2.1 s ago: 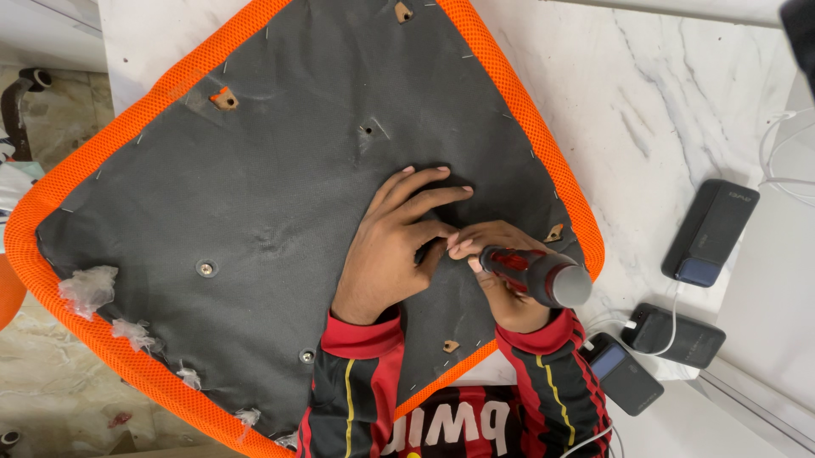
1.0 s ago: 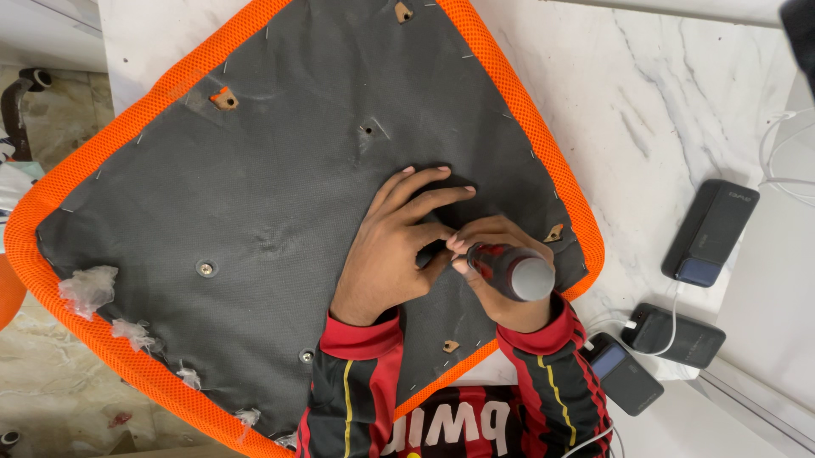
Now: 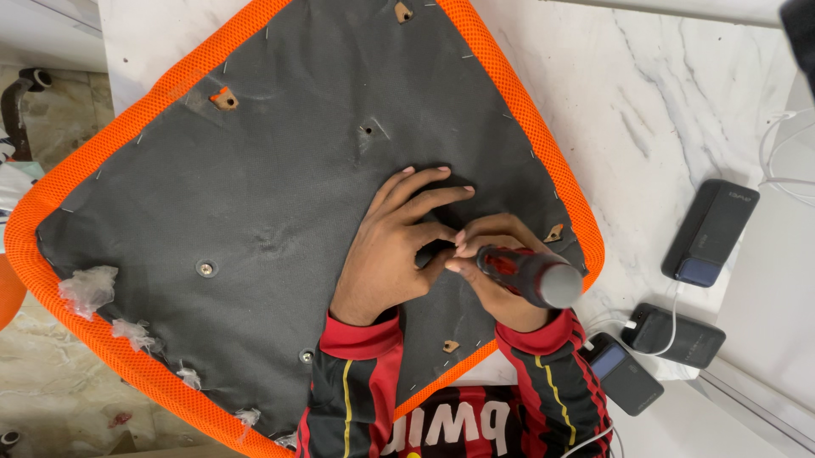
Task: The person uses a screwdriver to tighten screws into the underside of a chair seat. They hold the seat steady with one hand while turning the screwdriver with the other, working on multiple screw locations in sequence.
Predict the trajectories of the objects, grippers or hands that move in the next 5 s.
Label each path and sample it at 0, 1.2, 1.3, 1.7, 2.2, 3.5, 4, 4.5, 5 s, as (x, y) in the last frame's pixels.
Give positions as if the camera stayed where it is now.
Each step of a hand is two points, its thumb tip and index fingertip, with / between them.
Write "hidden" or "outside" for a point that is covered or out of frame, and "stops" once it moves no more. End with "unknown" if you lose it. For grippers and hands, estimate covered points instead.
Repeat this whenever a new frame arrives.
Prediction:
red and black screwdriver: (507, 267) (499, 259) (496, 266) (524, 259) (516, 269) (491, 282) (510, 284) (511, 316) (499, 308)
right hand: (449, 263)/(464, 248) (468, 258)/(466, 244) (457, 266)/(464, 248) (464, 262)/(471, 246) (453, 265)/(469, 249) (446, 267)/(465, 251) (455, 277)/(470, 253) (451, 277)/(467, 260) (455, 271)/(469, 254)

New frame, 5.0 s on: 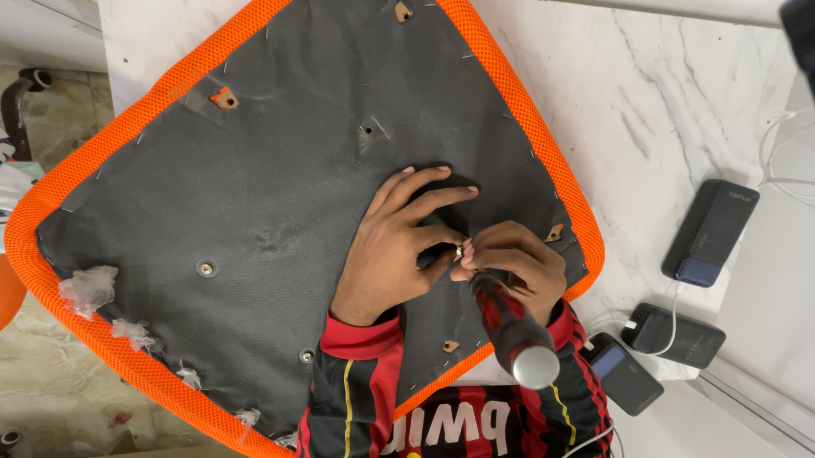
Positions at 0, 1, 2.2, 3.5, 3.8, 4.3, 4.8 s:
red and black screwdriver: (498, 308) (543, 276) (513, 312) (525, 284) (498, 303) (513, 307) (518, 309)
right hand: (454, 270)/(468, 254) (475, 266)/(475, 247) (461, 271)/(463, 254) (454, 269)/(466, 259) (482, 294)/(470, 259) (459, 269)/(467, 257) (455, 270)/(466, 261)

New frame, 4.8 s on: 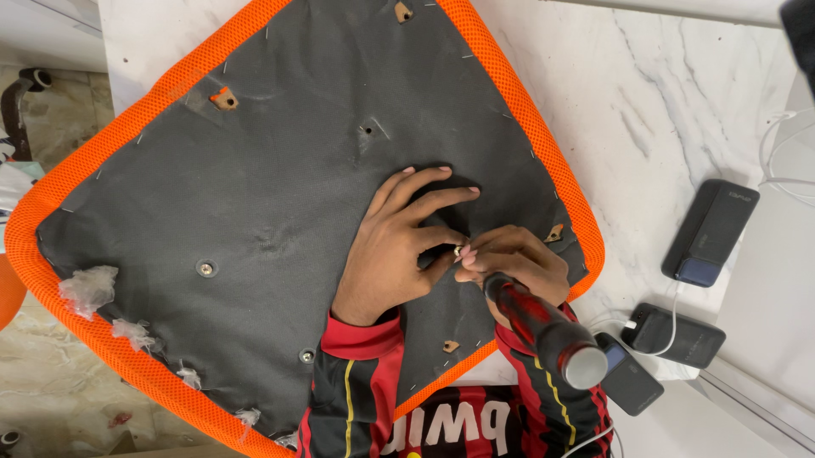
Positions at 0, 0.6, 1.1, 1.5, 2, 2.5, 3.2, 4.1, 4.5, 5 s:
red and black screwdriver: (521, 309) (490, 309) (478, 315) (541, 274) (611, 253) (525, 242) (510, 247) (605, 195) (631, 181) (536, 198)
orange chair seat with black underside: (301, 224) (301, 224) (301, 224) (301, 224) (301, 224) (301, 224) (301, 224) (301, 224) (292, 221) (253, 213)
small silver screw: (458, 251) hidden hidden hidden (448, 227) (442, 213) (445, 214) (436, 200) (419, 190) (404, 187)
left hand: (457, 259)/(461, 251) (462, 254)/(458, 250) (464, 255)/(455, 249) (468, 254)/(456, 248) (449, 229)/(456, 219) (441, 212)/(452, 204) (444, 215)/(454, 204) (438, 203)/(434, 198) (428, 189)/(420, 184) (403, 181)/(398, 191)
right hand: (457, 270)/(469, 261) (457, 270)/(469, 252) (449, 278)/(458, 264) (483, 258)/(479, 254) (507, 233)/(508, 234) (477, 237)/(470, 239) (475, 240)/(470, 241) (520, 225)/(524, 219) (541, 202)/(542, 204) (514, 249)/(513, 251)

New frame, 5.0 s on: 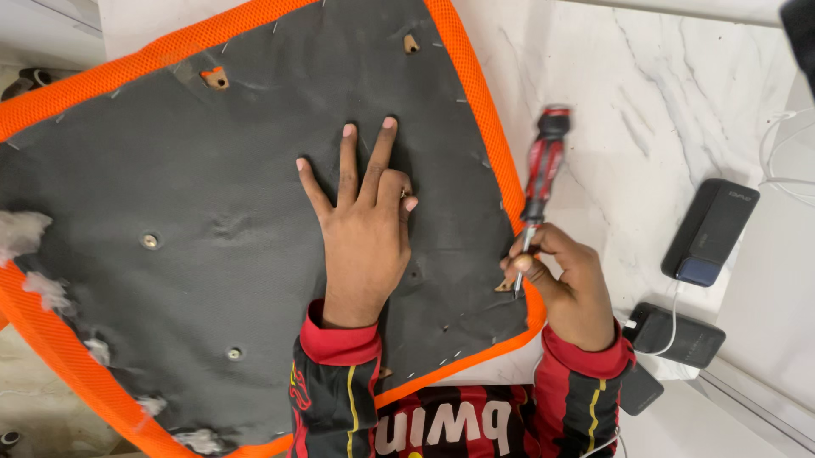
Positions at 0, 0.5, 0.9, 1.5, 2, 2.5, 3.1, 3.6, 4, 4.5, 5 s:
red and black screwdriver: (536, 201) (594, 179) (620, 188) (656, 187) (672, 168) (669, 190) (674, 197) (693, 203) (685, 174) (677, 197) (665, 204)
orange chair seat with black underside: (259, 223) (241, 217) (266, 235) (298, 248) (292, 254) stops
small silver screw: (405, 193) hidden hidden hidden (497, 208) (509, 203) (525, 197) (521, 195) (517, 198) (521, 198) hidden
left hand: (404, 187)/(400, 197) (425, 183)/(425, 192) (470, 229)/(454, 225) (501, 195)/(485, 196) (508, 202)/(493, 198) (499, 207)/(519, 177) (509, 198)/(523, 157) (507, 193)/(520, 149) (505, 192)/(519, 152) (506, 194)/(527, 150) (514, 199)/(530, 154)
right hand: (516, 251)/(515, 254) (529, 214)/(522, 216) (542, 197)/(541, 193) (570, 182)/(567, 179) (581, 186)/(579, 189) (575, 177)/(576, 174) (583, 181)/(584, 178) (595, 189)/(597, 185) (586, 183)/(587, 180) (584, 188)/(586, 185) (572, 192)/(575, 187)

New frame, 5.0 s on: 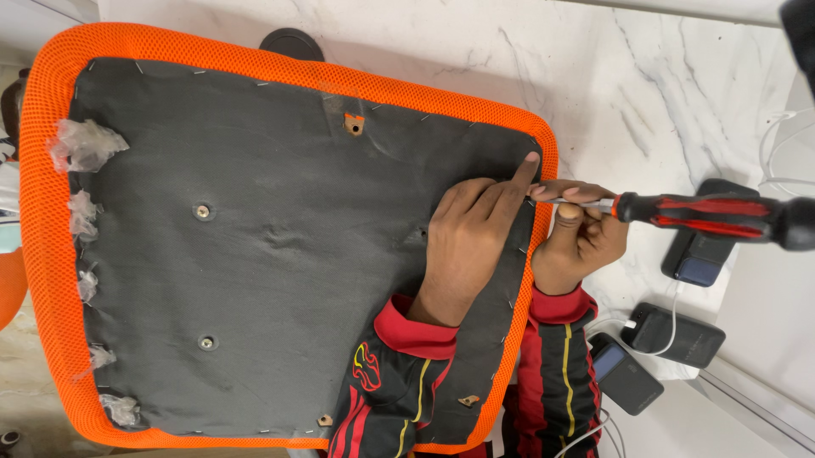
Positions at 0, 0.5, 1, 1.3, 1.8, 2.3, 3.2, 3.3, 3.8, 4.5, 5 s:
red and black screwdriver: (660, 211) (640, 237) (618, 235) (664, 224) (639, 229) (622, 222) (599, 240) (606, 236) (606, 231) (615, 232) (599, 233)
left hand: (513, 200)/(532, 156) (515, 203)/(528, 162) (516, 206)/(529, 168) (507, 205)/(522, 163) (507, 199)/(519, 156) (511, 199)/(522, 161) (504, 203)/(519, 156) stops
right hand: (570, 195)/(573, 190) (558, 205)/(583, 170) (559, 207)/(562, 195) (574, 199)/(582, 191) (559, 204)/(575, 195) (545, 199)/(559, 195) (536, 204)/(546, 204) (541, 205)/(543, 205) (540, 198)/(543, 201) (548, 199)/(543, 208) (533, 203)/(543, 199)

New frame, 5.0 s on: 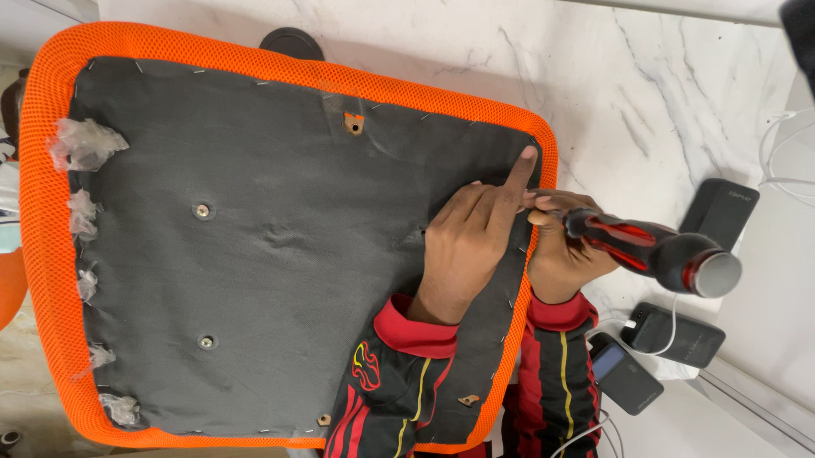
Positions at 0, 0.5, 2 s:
red and black screwdriver: (605, 233) (606, 229) (630, 240)
left hand: (517, 193)/(526, 152) (518, 201)/(516, 181) (521, 207)/(523, 187)
right hand: (538, 202)/(549, 199) (525, 201)/(553, 197) (567, 220)/(610, 203)

